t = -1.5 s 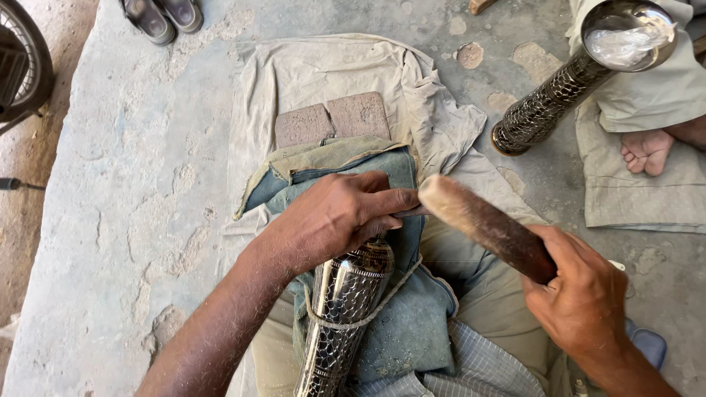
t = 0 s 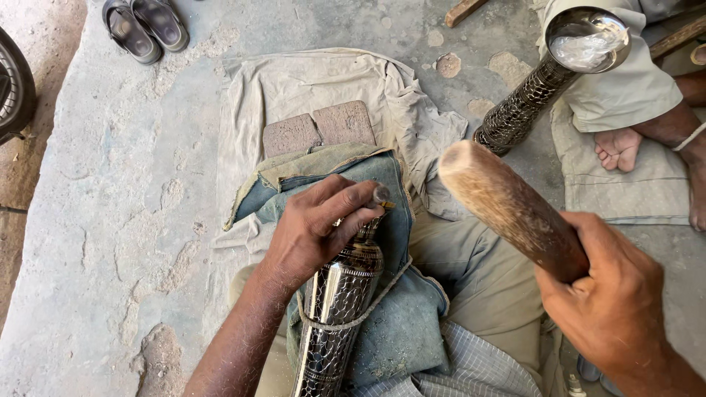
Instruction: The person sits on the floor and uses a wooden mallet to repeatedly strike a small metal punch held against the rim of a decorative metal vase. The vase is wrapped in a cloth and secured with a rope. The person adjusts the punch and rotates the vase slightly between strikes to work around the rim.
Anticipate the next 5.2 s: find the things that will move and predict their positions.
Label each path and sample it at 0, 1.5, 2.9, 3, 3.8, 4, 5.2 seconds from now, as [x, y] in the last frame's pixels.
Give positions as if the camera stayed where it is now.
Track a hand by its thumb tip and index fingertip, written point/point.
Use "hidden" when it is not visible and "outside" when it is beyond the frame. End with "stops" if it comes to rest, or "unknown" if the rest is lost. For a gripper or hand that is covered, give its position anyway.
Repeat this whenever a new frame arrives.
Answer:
wooden mallet stick: [524, 218] [508, 210] [491, 211] [560, 195] [600, 150] [570, 166] hidden
small metal punch: [377, 198] [375, 202] [379, 203] [390, 199] [378, 193] [381, 193] [342, 348]
engraved metal vase with gold rim: [335, 309] [335, 309] [335, 309] [335, 309] [335, 309] [335, 309] [327, 285]
left hand: [377, 216]/[374, 186] [380, 216]/[380, 188] [383, 218]/[392, 190] [382, 217]/[390, 187] [381, 212]/[374, 185] [380, 214]/[378, 187] [374, 353]/[361, 339]
right hand: [543, 261]/[558, 222] [540, 236]/[541, 191] [540, 249]/[547, 199] [539, 238]/[558, 193] [531, 226]/[548, 208] [540, 224]/[556, 200] [384, 202]/[379, 181]

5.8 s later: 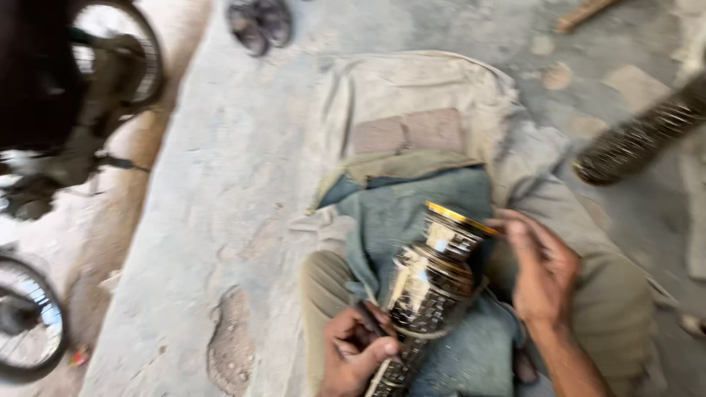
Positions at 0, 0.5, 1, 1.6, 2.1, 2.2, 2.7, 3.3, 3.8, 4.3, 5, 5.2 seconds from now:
wooden mallet stick: [524, 366] hidden hidden [505, 263] [546, 295] [553, 322] outside outside [621, 231] [600, 219] [623, 223] [616, 253]
small metal punch: [373, 323] [377, 323] [382, 301] [413, 275] [444, 249] [446, 224] [458, 210] [476, 216] [479, 217] [481, 214] [479, 214] [475, 230]
left hand: [392, 343]/[383, 326] [406, 344]/[390, 333] [404, 329]/[394, 324] [441, 396]/[437, 374] [458, 274]/[461, 248] [460, 252]/[460, 223] [471, 238]/[466, 211] [476, 240]/[476, 206] [478, 239]/[479, 205] [480, 240]/[481, 203] [478, 241]/[479, 205] [481, 245]/[485, 214]
right hand: [509, 224]/[505, 211] [468, 237]/[462, 228] [462, 218]/[452, 214] [494, 202]/[476, 203] [533, 283]/[526, 276] [539, 313]/[531, 292] [633, 359]/[653, 303] [687, 273]/[697, 219] [688, 272]/[690, 212] [670, 274]/[670, 209] [678, 269]/[693, 221] [680, 289]/outside

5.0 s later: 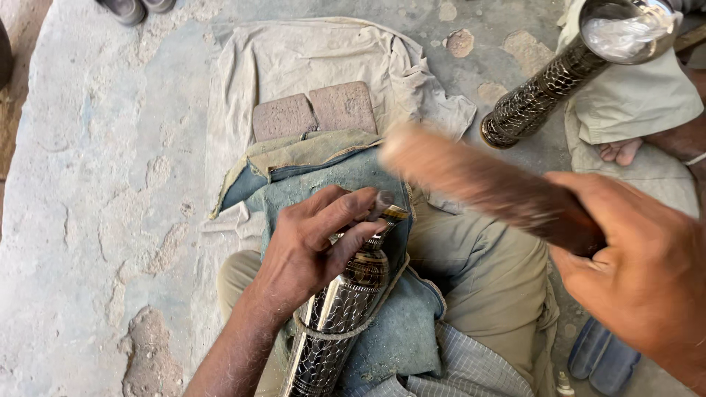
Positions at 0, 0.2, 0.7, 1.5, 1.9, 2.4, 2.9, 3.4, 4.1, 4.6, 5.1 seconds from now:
wooden mallet stick: [507, 196] [504, 227] [576, 226] [535, 252] [570, 236] [559, 234] [629, 230] [502, 285] [458, 356] [458, 356] [475, 346]
small metal punch: [378, 204] [374, 223] [402, 214] [396, 204] [405, 212] [410, 209] [411, 209] [379, 233] [318, 326] [285, 304] [362, 189]
left hand: [380, 233]/[377, 196] [382, 238]/[382, 204] [393, 235]/[402, 206] [396, 234]/[405, 201] [395, 235]/[407, 198] [393, 232]/[410, 198] [392, 228]/[413, 197] [371, 252]/[375, 223] [337, 351]/[326, 325] [298, 308]/[294, 290] [373, 222]/[363, 186]
right hand: [552, 235]/[560, 189] [554, 253]/[572, 203] [525, 290]/[555, 262] [509, 317]/[531, 270] [517, 304]/[545, 264] [523, 293]/[544, 263] [524, 291]/[542, 260] [473, 315]/[491, 289] [412, 206]/[409, 186] [427, 220]/[429, 196] [468, 343]/[463, 288]

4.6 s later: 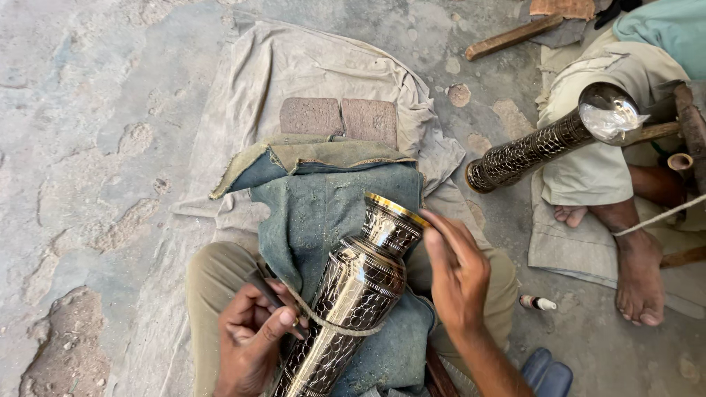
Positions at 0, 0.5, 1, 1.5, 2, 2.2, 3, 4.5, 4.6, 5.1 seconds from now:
wooden mallet stick: [439, 375] [441, 371] [663, 286] [537, 244] [524, 234] [538, 218] [519, 133] [529, 245] [578, 234] [572, 244]
small metal punch: [276, 303] [396, 202] [430, 215] [420, 215] [420, 210] [418, 207] [422, 212] [418, 217] [425, 216] [427, 222]
left hand: [289, 309]/[286, 290] [401, 234]/[398, 199] [418, 236]/[434, 203] [418, 236]/[432, 201] [415, 232]/[424, 201] [415, 232]/[419, 201] [413, 233]/[423, 202] [417, 235]/[431, 203] stops
right hand: [429, 243]/[432, 222] [432, 368]/[431, 315] [557, 330]/[583, 304] [581, 282]/[591, 235] [571, 282]/[580, 236] [568, 274]/[580, 230] [513, 221]/[526, 185] [577, 286]/[592, 248] [574, 285]/[595, 244] [587, 283]/[610, 243]

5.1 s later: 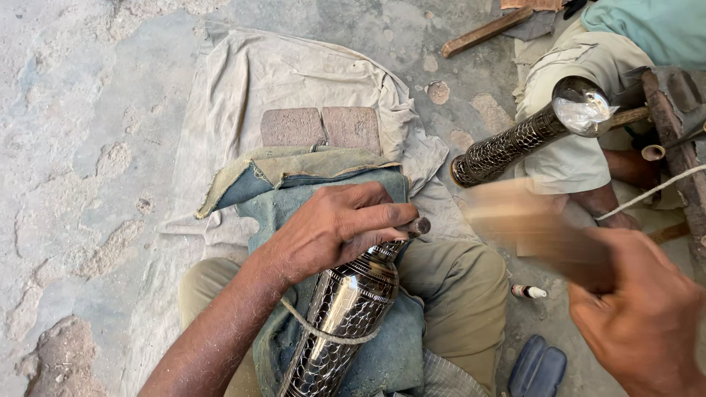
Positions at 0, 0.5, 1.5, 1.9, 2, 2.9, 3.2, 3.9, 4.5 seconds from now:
wooden mallet stick: [552, 237] [529, 250] [476, 292] [521, 245] [505, 241] [586, 151] [586, 172] [533, 246] [586, 280]
small metal punch: [411, 227] [411, 231] [378, 223] [388, 224] [391, 223] [403, 226] [410, 229] [423, 232] [429, 235]
left hand: [402, 244]/[416, 213] [400, 245]/[418, 218] [385, 251]/[378, 218] [390, 244]/[391, 211] [390, 244]/[394, 209] [395, 246]/[402, 216] [400, 250]/[408, 219] [406, 253]/[422, 222] [412, 254]/[430, 226]
right hand: [568, 272]/[587, 233] [567, 273]/[588, 237] [455, 334]/[461, 312] [515, 289]/[535, 261] [520, 276]/[547, 247] [493, 230]/[503, 201] [503, 242]/[512, 224] [536, 279]/[548, 268] [536, 279]/[550, 261]

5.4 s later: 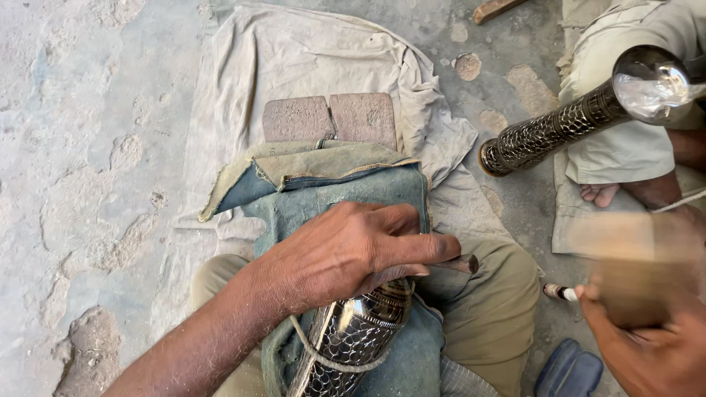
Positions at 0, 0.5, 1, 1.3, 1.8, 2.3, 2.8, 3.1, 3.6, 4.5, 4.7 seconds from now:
wooden mallet stick: [634, 276] [541, 249] [616, 277] [651, 282] [544, 281] [513, 280] [599, 251] [507, 272] [553, 283] [536, 296] [539, 300]
small metal punch: [452, 262] [443, 258] [430, 240] [434, 244] [434, 246] [440, 244] [445, 241] [445, 243] [444, 245] [447, 250] [451, 254]
left hand: [430, 277]/[460, 249] [440, 271]/[463, 244] [422, 260]/[427, 232] [420, 261]/[431, 233] [415, 262]/[434, 236] [418, 262]/[437, 237] [422, 259]/[441, 231] [423, 261]/[442, 239] [427, 262]/[441, 236] [430, 266]/[456, 235] [432, 267]/[457, 240]
right hand: [587, 293]/[594, 277] [542, 307]/[547, 281] [537, 356]/[558, 307] [553, 340]/[584, 297] [555, 337]/[584, 295] [543, 330]/[572, 294] [535, 318]/[567, 286] [538, 323]/[566, 287] [564, 336]/[593, 298] [555, 342]/[590, 309] [548, 346]/[583, 311]

